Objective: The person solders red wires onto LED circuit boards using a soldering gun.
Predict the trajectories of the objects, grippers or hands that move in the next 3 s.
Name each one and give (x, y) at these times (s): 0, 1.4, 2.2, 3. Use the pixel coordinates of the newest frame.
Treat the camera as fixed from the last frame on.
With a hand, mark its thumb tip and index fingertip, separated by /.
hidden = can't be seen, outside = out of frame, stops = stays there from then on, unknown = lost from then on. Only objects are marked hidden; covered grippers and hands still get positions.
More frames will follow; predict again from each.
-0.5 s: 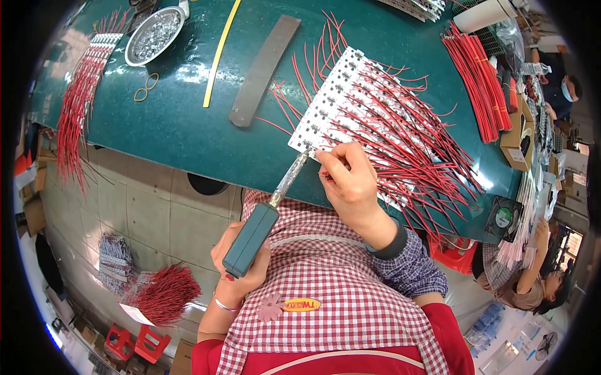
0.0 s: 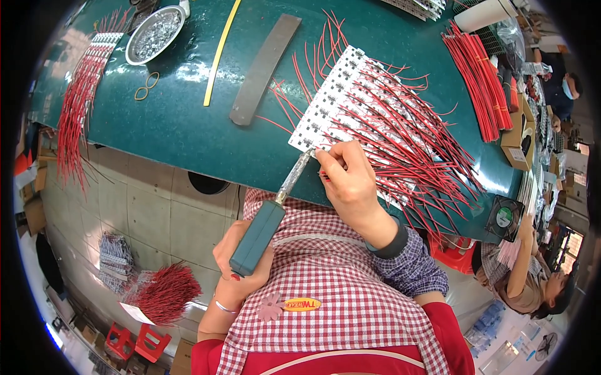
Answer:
dark green soldering gun: (262, 229) (86, 105) (100, 80) (105, 67)
white LED circuit board panel with red wires: (362, 127) (362, 127) (362, 130) (376, 145)
left hand: (264, 245)/(259, 234) (93, 102)/(98, 94) (94, 100)/(89, 103) (188, 123)/(181, 113)
right hand: (326, 170)/(317, 152) (517, 79)/(519, 64) (384, 105)/(390, 77) (410, 131)/(406, 99)

